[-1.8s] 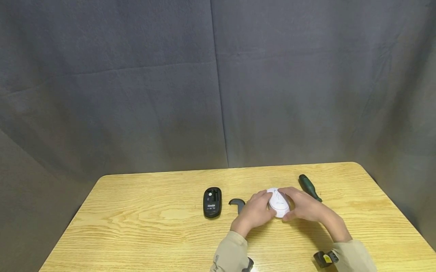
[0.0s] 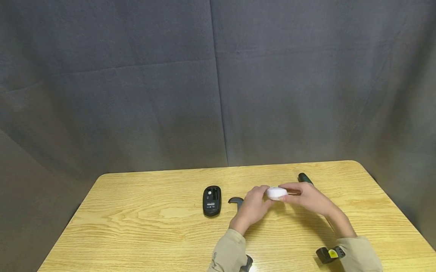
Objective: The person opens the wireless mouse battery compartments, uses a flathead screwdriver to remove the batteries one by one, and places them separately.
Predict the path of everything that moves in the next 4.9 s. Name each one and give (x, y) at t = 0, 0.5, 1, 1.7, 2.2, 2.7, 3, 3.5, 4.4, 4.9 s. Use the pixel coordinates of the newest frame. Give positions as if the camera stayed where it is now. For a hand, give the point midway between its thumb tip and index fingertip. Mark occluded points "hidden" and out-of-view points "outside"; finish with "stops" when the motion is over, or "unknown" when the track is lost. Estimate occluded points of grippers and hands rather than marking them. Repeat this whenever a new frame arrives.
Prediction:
white battery cover: hidden (281, 183) (277, 179) (274, 179) (274, 180) (274, 181) (272, 178) (275, 175) (282, 173) (288, 171)
left hand: (270, 191) (270, 190) (268, 186) (265, 182) stops
right hand: (277, 189) (278, 180) (276, 179) (273, 178) (273, 179) (273, 179) (270, 178) (273, 178) (278, 174) (284, 171)

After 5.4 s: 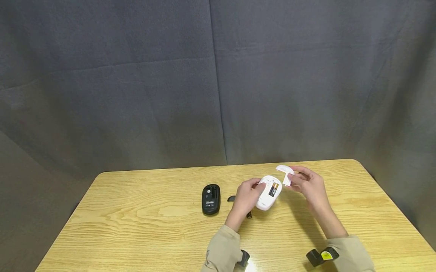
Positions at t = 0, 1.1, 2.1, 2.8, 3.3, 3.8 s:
white battery cover: (287, 172) (290, 194) (291, 198) stops
right hand: (285, 170) (287, 190) (302, 181) (308, 194) (306, 194) unknown

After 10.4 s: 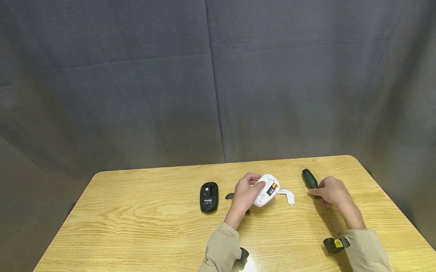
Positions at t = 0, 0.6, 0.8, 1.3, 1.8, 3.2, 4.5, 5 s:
black and copper battery: (272, 189) (272, 187) (273, 187) (271, 181) (273, 182) (273, 182) (272, 181) (267, 176)
left hand: (262, 178) (261, 177) (262, 177) (260, 174) (261, 174) (260, 175) (258, 175) (255, 172)
right hand: (309, 189) (309, 168) (297, 166) (273, 173) (271, 173) (269, 174) (271, 172) (271, 168)

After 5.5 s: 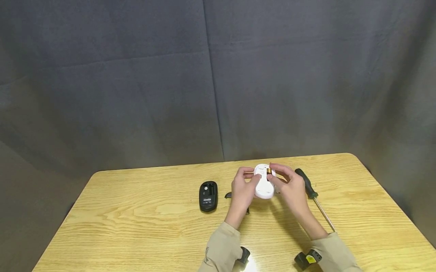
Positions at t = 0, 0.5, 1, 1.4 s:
black and copper battery: (269, 174) (269, 175) (274, 174) (281, 173)
right hand: (266, 169) (265, 170) (273, 165) (280, 162)

